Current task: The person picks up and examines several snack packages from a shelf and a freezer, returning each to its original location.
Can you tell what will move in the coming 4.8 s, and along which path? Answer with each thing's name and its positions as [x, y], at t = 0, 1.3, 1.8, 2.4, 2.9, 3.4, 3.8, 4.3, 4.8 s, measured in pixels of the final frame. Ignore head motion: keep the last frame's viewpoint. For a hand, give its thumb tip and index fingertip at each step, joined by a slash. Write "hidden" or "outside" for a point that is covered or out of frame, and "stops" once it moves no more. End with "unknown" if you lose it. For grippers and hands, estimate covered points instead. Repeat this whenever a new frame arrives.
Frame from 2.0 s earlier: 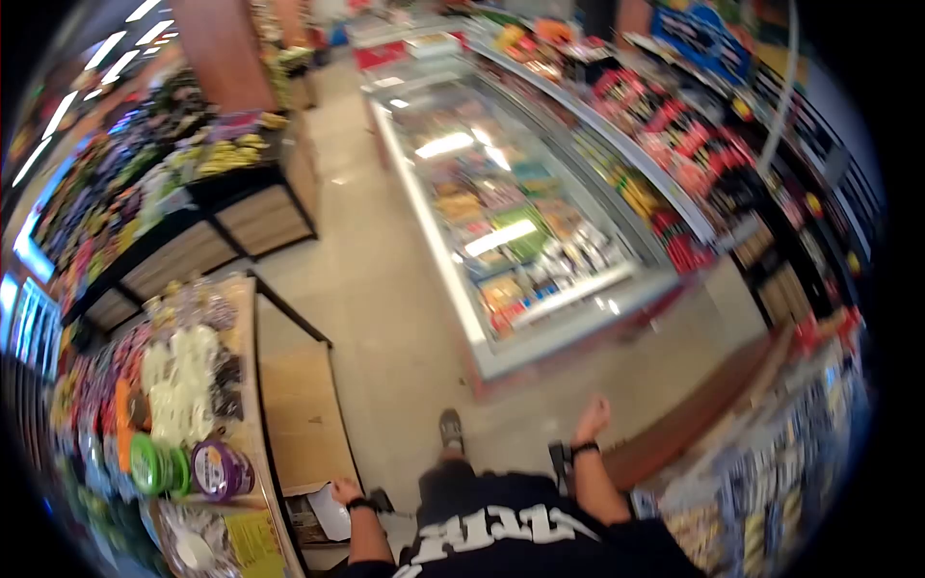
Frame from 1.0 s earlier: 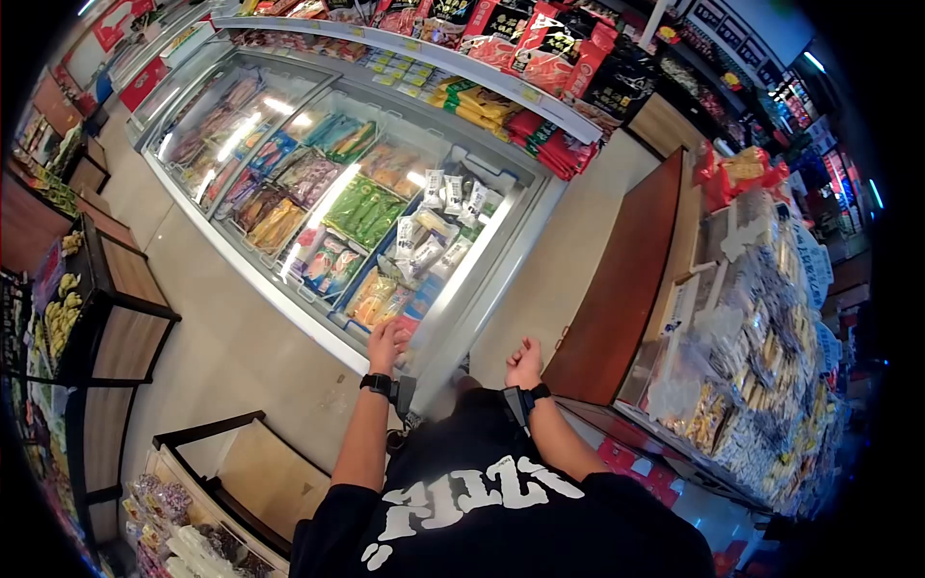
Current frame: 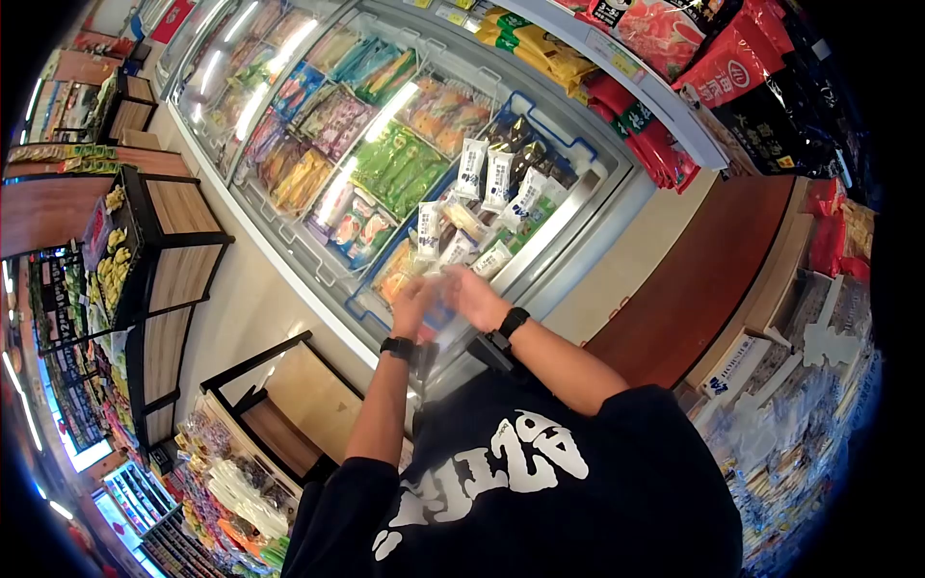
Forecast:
white snack packet with blue print: [432, 273] [381, 397] [397, 434] [516, 529] [536, 571] [561, 572] outside [632, 570] [679, 542]
left hand: [427, 283]/[431, 281] [362, 413]/[368, 405] [378, 452]/[383, 443] [506, 542]/[511, 531] outside/[533, 574] [554, 573]/[556, 569] outside/[606, 576] [630, 567]/[632, 564] [675, 542]/[676, 540]
right hand: [446, 267]/[441, 275] [381, 413]/[384, 419] [402, 458]/[402, 459] [527, 555]/[523, 556] outside outside outside outside [678, 550]/[679, 547]

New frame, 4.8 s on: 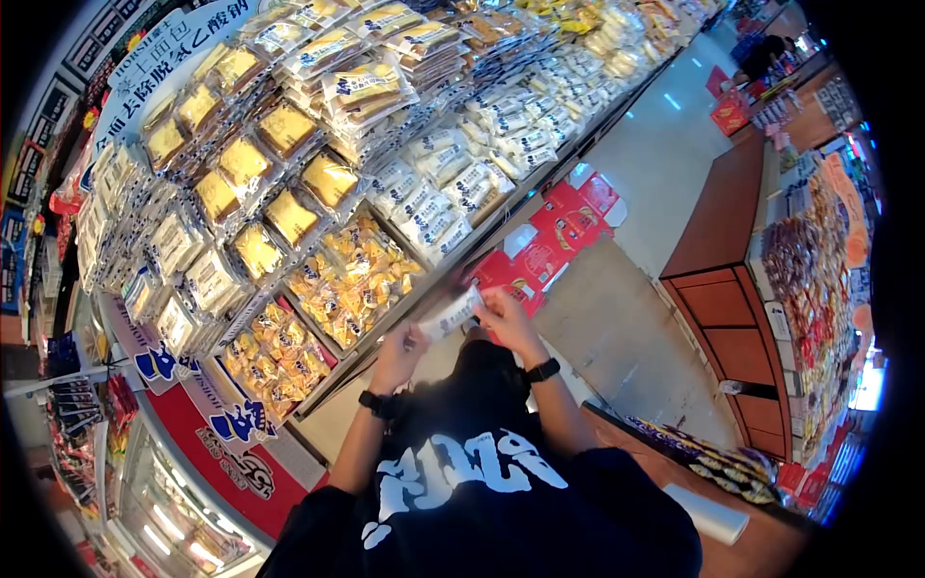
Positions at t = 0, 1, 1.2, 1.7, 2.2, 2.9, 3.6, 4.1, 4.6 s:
white snack packet with blue print: [451, 315] [442, 220] [432, 215] hidden hidden hidden hidden hidden hidden
left hand: [428, 340]/[422, 341] [432, 245]/[408, 234] [430, 259]/[414, 251] [378, 345]/[403, 352] [325, 514]/[336, 503] [296, 548]/[303, 540] [209, 512]/[216, 507] [178, 512]/[181, 509] [190, 524]/[196, 522]
right hand: [475, 309]/[477, 302] [456, 210]/[463, 197] [460, 208]/[462, 195] [400, 310]/[395, 305] [337, 499]/[332, 493] [297, 545]/[298, 542] [198, 508]/[202, 505] [162, 502]/[165, 497] [180, 516]/[172, 499]

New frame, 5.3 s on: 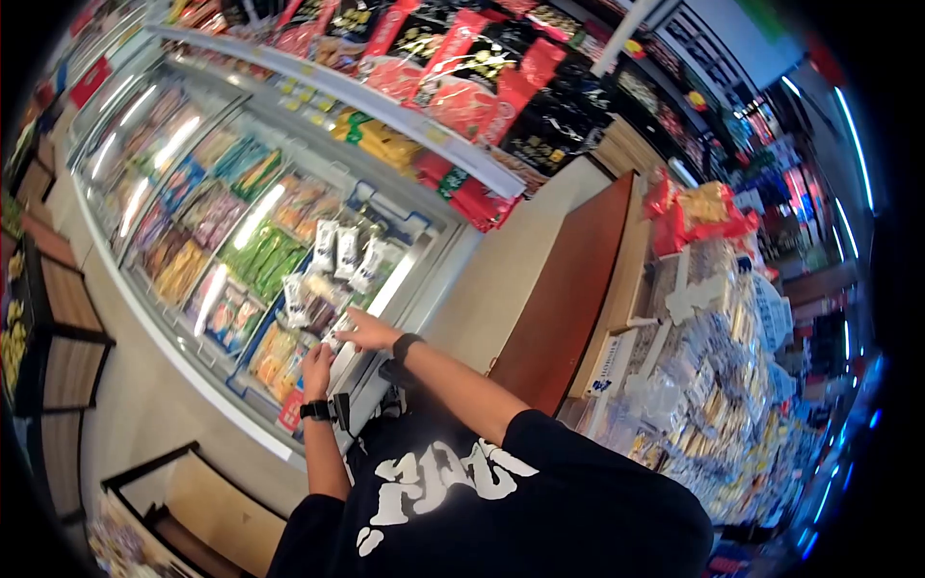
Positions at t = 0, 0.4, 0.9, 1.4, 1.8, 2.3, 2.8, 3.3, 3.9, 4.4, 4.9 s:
white snack packet with blue print: [340, 331] [333, 327] [444, 358] [506, 536] outside outside outside outside [619, 574] [636, 565] [674, 534]
left hand: [325, 342]/[326, 343] [328, 335]/[324, 332] [437, 362]/[436, 358] [509, 548]/[524, 541] outside outside outside outside outside/[627, 573] [645, 571]/[645, 564] [680, 540]/[684, 530]
right hand: [333, 336]/[349, 308] [341, 333]/[349, 309] [470, 382]/[467, 372] [514, 556]/[506, 549] outside outside outside outside outside/[629, 577] [641, 574]/[645, 567] [679, 543]/[680, 536]

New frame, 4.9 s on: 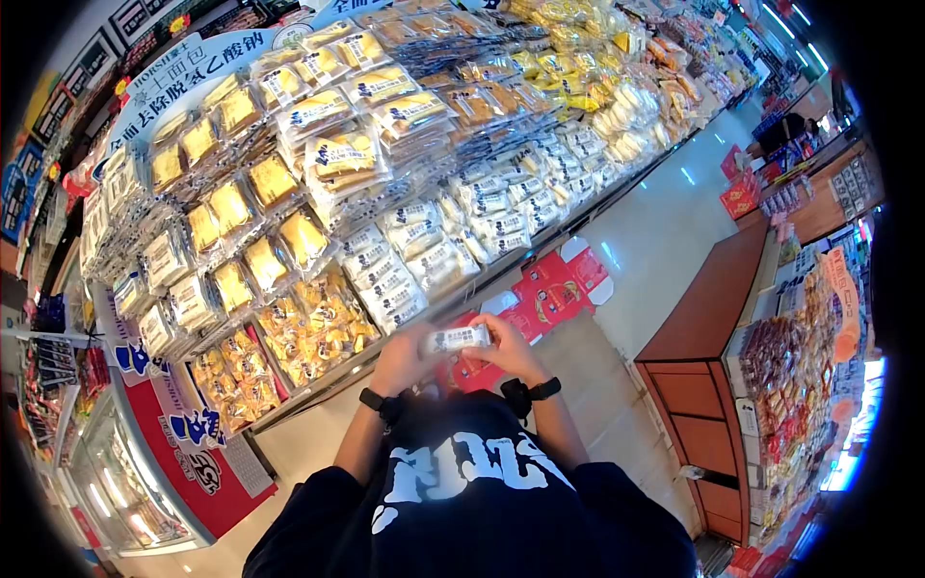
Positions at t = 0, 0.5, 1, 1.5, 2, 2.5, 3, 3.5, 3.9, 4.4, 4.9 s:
white snack packet with blue print: [458, 340] [435, 304] [458, 275] [452, 251] [433, 244] [418, 244] [418, 244] hidden hidden hidden hidden
left hand: [448, 356]/[436, 332] [423, 318]/[414, 300] [456, 283]/[442, 269] [450, 248]/[435, 241] [431, 239]/[412, 241] [425, 256]/[417, 248] [375, 338]/[371, 335] [344, 477]/[347, 475] [341, 531]/[343, 528] [264, 517]/[269, 516] [245, 536]/[254, 534]
right hand: [468, 355]/[472, 333] [446, 313]/[444, 290] [474, 274]/[466, 255] [473, 245]/[465, 235] [445, 228]/[442, 223] [446, 229]/[444, 217] [407, 297]/[403, 299] [299, 467]/[299, 465] [264, 512]/[267, 511] [192, 499]/[195, 500] [161, 512]/[164, 512]

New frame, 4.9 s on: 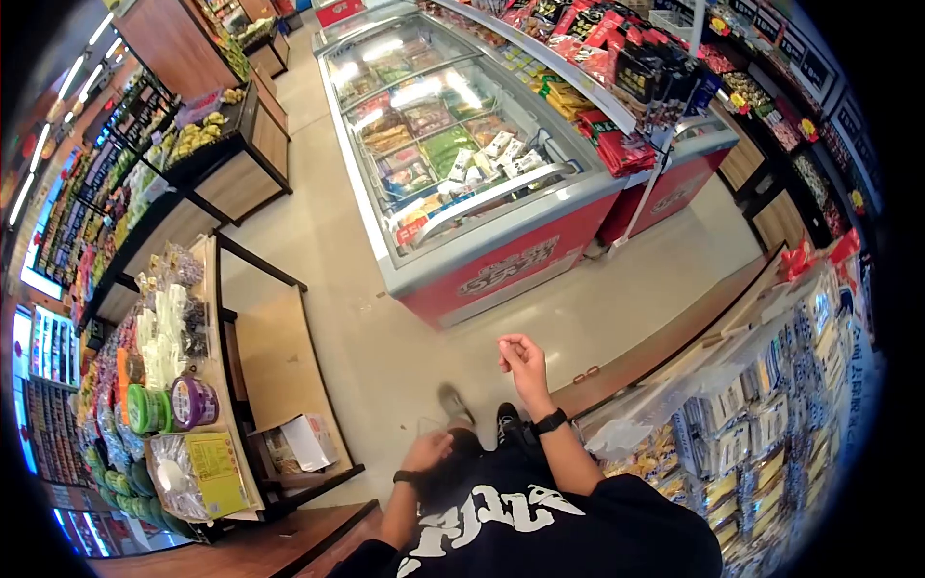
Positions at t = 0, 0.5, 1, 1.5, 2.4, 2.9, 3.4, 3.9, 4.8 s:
white snack packet with blue print: [460, 165] [460, 165] [460, 165] [460, 165] [453, 162] [482, 170] [483, 210] [438, 285] [485, 467]
left hand: [450, 438]/[449, 440] [413, 302]/[416, 307] [430, 214]/[434, 216] [437, 172]/[445, 179] [445, 160]/[441, 166] [462, 167]/[463, 167] [469, 200]/[472, 201] [417, 286]/[435, 277] [467, 456]/[481, 449]
right hand: [503, 345]/[500, 344] [495, 239]/[498, 237] [488, 193]/[489, 197] [472, 149]/[484, 147] [461, 148]/[467, 142] [494, 160]/[498, 155] [483, 213]/[491, 198] [432, 293]/[445, 284] [466, 484]/[492, 483]

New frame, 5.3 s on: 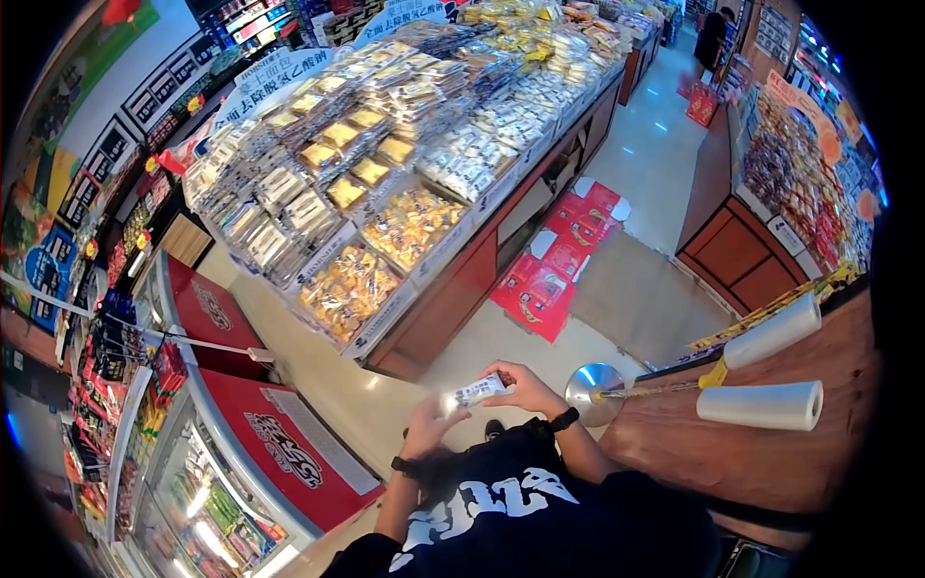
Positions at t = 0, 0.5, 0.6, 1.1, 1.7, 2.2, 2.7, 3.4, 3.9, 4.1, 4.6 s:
white snack packet with blue print: [474, 392] [544, 345] [553, 319] [564, 204] [527, 174] [488, 126] [474, 130] hidden hidden hidden hidden
left hand: [464, 413]/[458, 402] [527, 362]/[528, 354] [539, 337]/[536, 330] [555, 215]/[555, 206] [516, 186]/[514, 191] [481, 143]/[483, 150] [469, 144]/[465, 150] [477, 195]/[473, 201] [461, 310]/[453, 318] [452, 356]/[445, 366] [351, 424]/[356, 426]
right hand: [485, 405]/[483, 381] [552, 355]/[553, 337] [563, 329]/[565, 311] [578, 213]/[579, 198] [540, 171]/[533, 163] [499, 119]/[497, 115] [485, 128]/[480, 123] [458, 147]/[455, 153] [412, 284]/[410, 293] [405, 339]/[409, 346] [300, 443]/[311, 448]

